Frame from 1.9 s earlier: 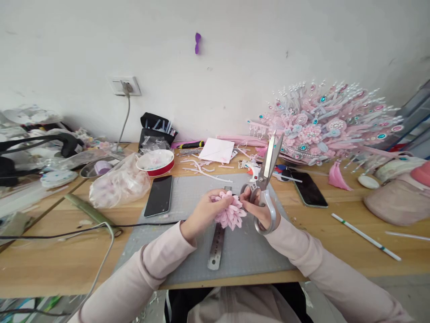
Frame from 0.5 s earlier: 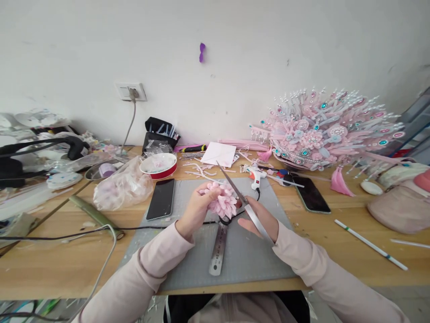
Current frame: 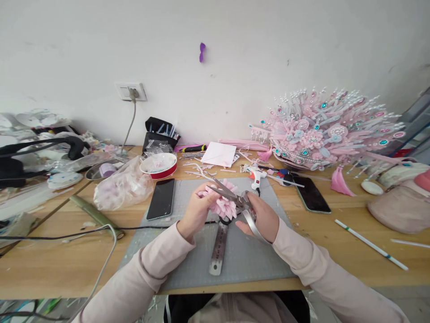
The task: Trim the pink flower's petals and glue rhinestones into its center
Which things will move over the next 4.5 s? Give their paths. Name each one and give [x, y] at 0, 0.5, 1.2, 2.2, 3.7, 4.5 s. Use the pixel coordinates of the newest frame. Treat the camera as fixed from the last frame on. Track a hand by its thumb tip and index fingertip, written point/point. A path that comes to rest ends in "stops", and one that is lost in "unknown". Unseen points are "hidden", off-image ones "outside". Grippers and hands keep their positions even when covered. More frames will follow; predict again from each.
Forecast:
right hand: [237, 222]/[238, 201] [238, 220]/[240, 202] [237, 220]/[245, 209] [235, 223]/[237, 211] [234, 220]/[239, 197] [236, 218]/[240, 199]

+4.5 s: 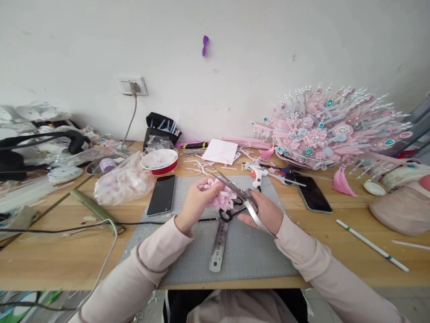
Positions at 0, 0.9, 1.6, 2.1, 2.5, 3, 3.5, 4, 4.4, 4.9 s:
pink fabric flower: [221, 196] [221, 194] [220, 187] [216, 182] [210, 179] [204, 173] [201, 170] [206, 172] stops
large silver scissors: [245, 196] [245, 197] [249, 189] [252, 185] [248, 183] [244, 185] [238, 191] [238, 195] stops
left hand: [224, 185]/[220, 190] [223, 185]/[220, 190] [222, 186]/[215, 181] [219, 184]/[216, 177] [215, 178]/[211, 169] [205, 172]/[201, 169] [201, 169]/[198, 163] [207, 172]/[205, 165] stops
right hand: [237, 216]/[241, 197] [238, 216]/[245, 204] [243, 208]/[245, 196] [254, 199]/[239, 201] [257, 201]/[239, 204] [258, 196]/[236, 207] [259, 200]/[235, 211] [256, 209]/[236, 213] [256, 209]/[236, 213] [250, 220]/[233, 211]

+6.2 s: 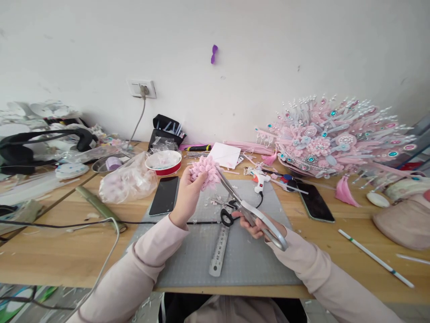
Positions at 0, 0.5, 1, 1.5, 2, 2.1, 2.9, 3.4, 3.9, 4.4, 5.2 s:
pink fabric flower: [205, 171] [210, 175] [211, 176] [210, 176] [209, 175] [209, 175] [210, 175] [208, 176] [206, 173] [199, 168] [215, 184]
large silver scissors: [240, 202] [241, 201] [241, 201] [241, 200] [241, 200] [241, 200] [241, 200] [241, 200] [241, 201] [241, 201] [258, 191]
left hand: [207, 172]/[204, 167] [211, 175]/[208, 169] [211, 175]/[208, 169] [211, 175]/[209, 168] [212, 175]/[209, 170] [212, 176]/[209, 171] [212, 175]/[209, 171] [212, 175]/[210, 171] [208, 173]/[208, 169] [200, 168]/[198, 164] [215, 185]/[210, 178]
right hand: [250, 224]/[235, 216] [250, 225]/[235, 215] [250, 223]/[236, 215] [246, 223]/[234, 214] [246, 219]/[236, 215] [246, 221]/[236, 216] [245, 221]/[236, 216] [246, 220]/[237, 216] [246, 219]/[236, 216] [248, 220]/[237, 216] [249, 210]/[250, 210]

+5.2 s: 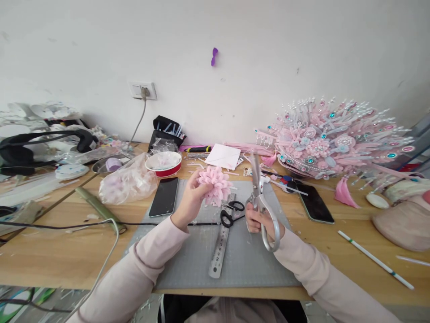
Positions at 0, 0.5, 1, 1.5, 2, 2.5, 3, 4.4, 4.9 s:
pink fabric flower: [215, 185] [232, 205] [228, 198] [221, 190] [222, 198] [220, 196] [222, 199] [226, 203] [225, 199]
large silver scissors: [257, 192] [265, 192] [260, 192] [249, 198] [243, 205] [242, 206] [241, 206] [240, 206] [243, 203]
left hand: [214, 186]/[210, 179] [234, 204]/[231, 196] [229, 196]/[226, 190] [223, 186]/[218, 183] [226, 186]/[229, 190] [223, 183]/[224, 188] [224, 186]/[224, 191] [226, 187]/[230, 190] [226, 185]/[230, 185]
right hand: [249, 211]/[250, 211] [244, 212]/[255, 209] [247, 208]/[250, 212] [252, 214]/[237, 214] [249, 225]/[235, 219] [250, 229]/[235, 221] [248, 228]/[234, 222] [240, 228]/[232, 222] [242, 218]/[234, 218]

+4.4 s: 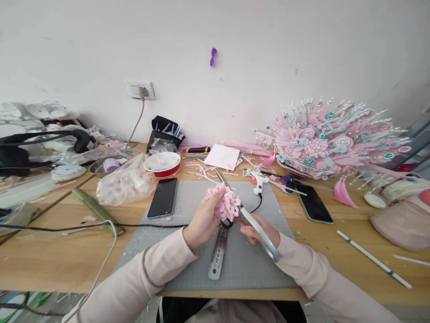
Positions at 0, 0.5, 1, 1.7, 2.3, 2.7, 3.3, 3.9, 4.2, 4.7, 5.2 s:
pink fabric flower: [225, 204] [224, 200] [220, 197] [222, 200] [222, 200] [222, 200] [223, 201] [225, 200] [224, 197] [215, 182] [206, 173]
large silver scissors: [239, 206] [242, 204] [243, 205] [241, 206] [241, 206] [242, 207] [242, 207] [250, 195] [251, 193] [247, 193] [241, 201]
left hand: [225, 188]/[229, 191] [225, 186]/[229, 186] [222, 184]/[225, 186] [225, 187]/[227, 190] [224, 186]/[227, 190] [225, 187]/[227, 190] [225, 187]/[227, 191] [230, 193]/[228, 190] [228, 198]/[223, 188] [220, 187]/[219, 177] [206, 174]/[204, 170]
right hand: [240, 229]/[232, 223] [242, 219]/[234, 219] [248, 226]/[233, 219] [244, 228]/[231, 220] [241, 224]/[231, 220] [248, 226]/[233, 222] [242, 227]/[232, 222] [244, 211]/[240, 213] [250, 207]/[240, 211] [255, 214]/[234, 210] [251, 220]/[235, 214]

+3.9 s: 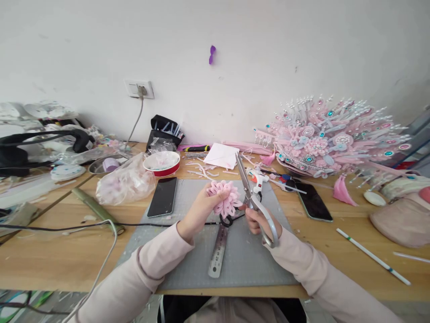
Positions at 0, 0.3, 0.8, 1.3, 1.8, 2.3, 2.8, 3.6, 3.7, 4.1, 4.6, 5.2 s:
pink fabric flower: [224, 198] [224, 196] [214, 181] [206, 172] [201, 172] [207, 177] [207, 176] [201, 173] [201, 173] [196, 169] [195, 168] [202, 175]
large silver scissors: [249, 194] [251, 192] [247, 192] [241, 199] [238, 203] [238, 203] [239, 202] [237, 203] [237, 203] [237, 203] [241, 202] [243, 196]
left hand: [229, 191]/[228, 188] [228, 197]/[223, 187] [219, 186]/[218, 175] [205, 173]/[204, 169] [205, 172]/[200, 167] [211, 176]/[204, 171] [211, 176]/[205, 171] [205, 172]/[200, 168] [204, 172]/[199, 168] [199, 169]/[192, 164] [197, 169]/[190, 168] [205, 175]/[198, 171]
right hand: [244, 210]/[240, 212] [250, 206]/[240, 210] [255, 212]/[234, 209] [250, 218]/[235, 212] [256, 215]/[233, 219] [257, 218]/[234, 218] [247, 227]/[233, 218] [245, 229]/[232, 217] [246, 229]/[232, 217] [245, 229]/[232, 219] [252, 222]/[234, 219] [249, 213]/[236, 212]

